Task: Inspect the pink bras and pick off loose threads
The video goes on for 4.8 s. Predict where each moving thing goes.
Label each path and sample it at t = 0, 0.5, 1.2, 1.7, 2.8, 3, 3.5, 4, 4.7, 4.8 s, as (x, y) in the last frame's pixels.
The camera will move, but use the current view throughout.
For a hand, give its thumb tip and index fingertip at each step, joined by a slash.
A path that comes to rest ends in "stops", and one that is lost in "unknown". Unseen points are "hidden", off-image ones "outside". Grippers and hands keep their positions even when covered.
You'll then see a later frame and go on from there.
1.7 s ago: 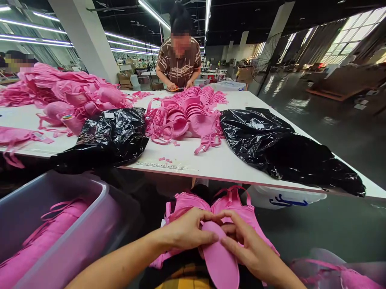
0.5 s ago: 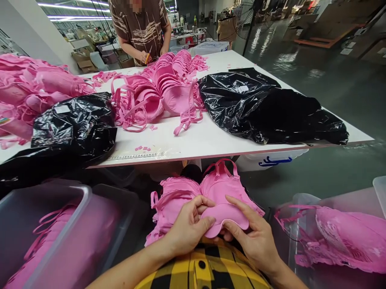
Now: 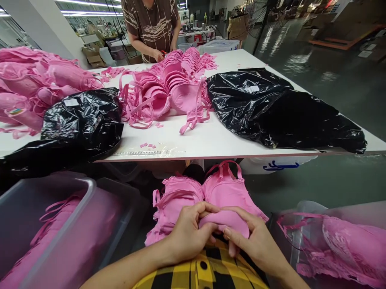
pink oval foam pad: (224, 222) (227, 221) (237, 231) (237, 225) (261, 210) (262, 202) (260, 202) hidden hidden hidden
pink bra: (203, 197) (203, 197) (203, 197) (203, 197) (211, 202) stops
left hand: (218, 225)/(220, 214) (220, 225)/(229, 229) (225, 223)/(229, 224) (243, 226)/(237, 220) (237, 202)/(242, 209) (240, 204)/(247, 205) (244, 206)/(244, 208) (244, 190)/(244, 192) (248, 190)/(249, 191) (247, 203)/(250, 206)
right hand: (222, 227)/(216, 212) (233, 223)/(229, 225) (234, 230)/(228, 225) (256, 235)/(244, 234) (272, 215)/(259, 211) (278, 205)/(264, 202) (273, 205)/(259, 204) (261, 207)/(251, 215) (254, 208)/(251, 216) (257, 209)/(253, 215)

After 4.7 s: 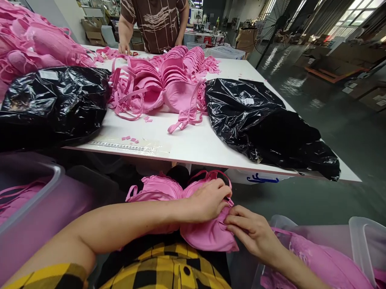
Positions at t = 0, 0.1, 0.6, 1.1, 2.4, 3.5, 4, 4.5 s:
left hand: (226, 202)/(226, 203) (222, 216)/(224, 218) (225, 229)/(225, 225) (228, 234)/(226, 232) (223, 221)/(226, 216) (226, 211)/(218, 212) (228, 206)/(220, 210) (212, 239)/(213, 232)
right hand: (228, 222)/(224, 229) (230, 223)/(226, 229) (230, 228)/(225, 230) (240, 235)/(228, 231) (223, 227)/(224, 233) (221, 223)/(220, 223) (221, 222)/(220, 228) (222, 216)/(221, 220)

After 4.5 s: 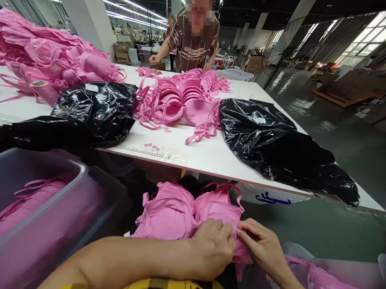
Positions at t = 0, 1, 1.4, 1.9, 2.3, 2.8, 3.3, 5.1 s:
pink bra: (196, 221) (194, 220) (196, 215) (192, 218) (196, 227) (192, 230) (195, 226) hidden
left hand: (226, 253)/(227, 245) (229, 249)/(237, 250) (232, 250)/(243, 250) (242, 276)/(241, 273) (220, 225)/(216, 220) (220, 244)/(215, 227) (223, 226)/(230, 211) unknown
right hand: (236, 230)/(235, 234) (234, 237)/(231, 221) (242, 240)/(242, 247) (236, 255)/(238, 252) (246, 249)/(232, 224) (233, 240)/(226, 238) (238, 236)/(228, 237) unknown

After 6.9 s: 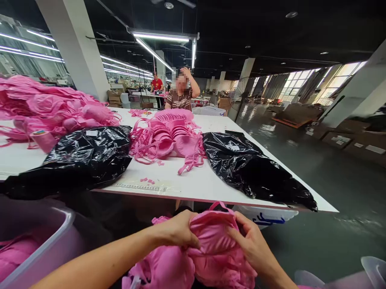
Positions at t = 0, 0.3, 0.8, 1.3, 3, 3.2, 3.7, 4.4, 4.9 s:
pink bra: (190, 249) (187, 249) (181, 245) (192, 247) (187, 254) (184, 250) (183, 255) (186, 250) (188, 253)
left hand: (204, 250)/(208, 235) (199, 245)/(195, 239) (208, 216)/(204, 227) (201, 240)/(209, 232) (217, 234)/(214, 224) (214, 235)/(208, 227) (216, 235)/(214, 229) (216, 218)/(207, 229) (220, 211)/(206, 223)
right hand: (222, 224)/(217, 222) (216, 234)/(209, 232) (218, 247)/(207, 232) (222, 218)/(214, 220) unknown

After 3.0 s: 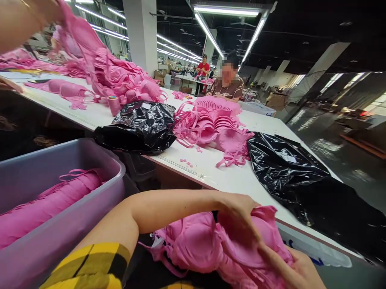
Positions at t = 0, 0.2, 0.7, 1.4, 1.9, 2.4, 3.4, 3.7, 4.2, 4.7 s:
pink bra: (220, 241) (218, 236) (217, 239) (221, 237) (226, 241) (214, 235) (218, 244) (214, 255) (211, 254) (207, 254)
left hand: (260, 240)/(256, 227) (256, 239)/(249, 227) (261, 240)/(255, 233) (261, 224)/(250, 229) (275, 220)/(250, 224) (248, 233)/(249, 232) (266, 234)/(250, 237) (269, 240)/(255, 246) (265, 247)/(251, 248) (264, 252)/(261, 253)

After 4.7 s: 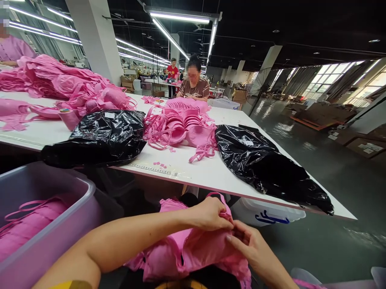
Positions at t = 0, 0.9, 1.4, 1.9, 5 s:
pink bra: (184, 247) (201, 224) (197, 230) (193, 233) (175, 244)
left hand: (230, 229)/(229, 230) (220, 267)/(216, 254) (208, 243)/(205, 255) (207, 241)/(210, 243) (167, 234)/(169, 237)
right hand: (226, 233)/(222, 230) (232, 224)/(226, 230) (225, 241)/(222, 221) (218, 241)/(214, 230) (194, 228)/(193, 209)

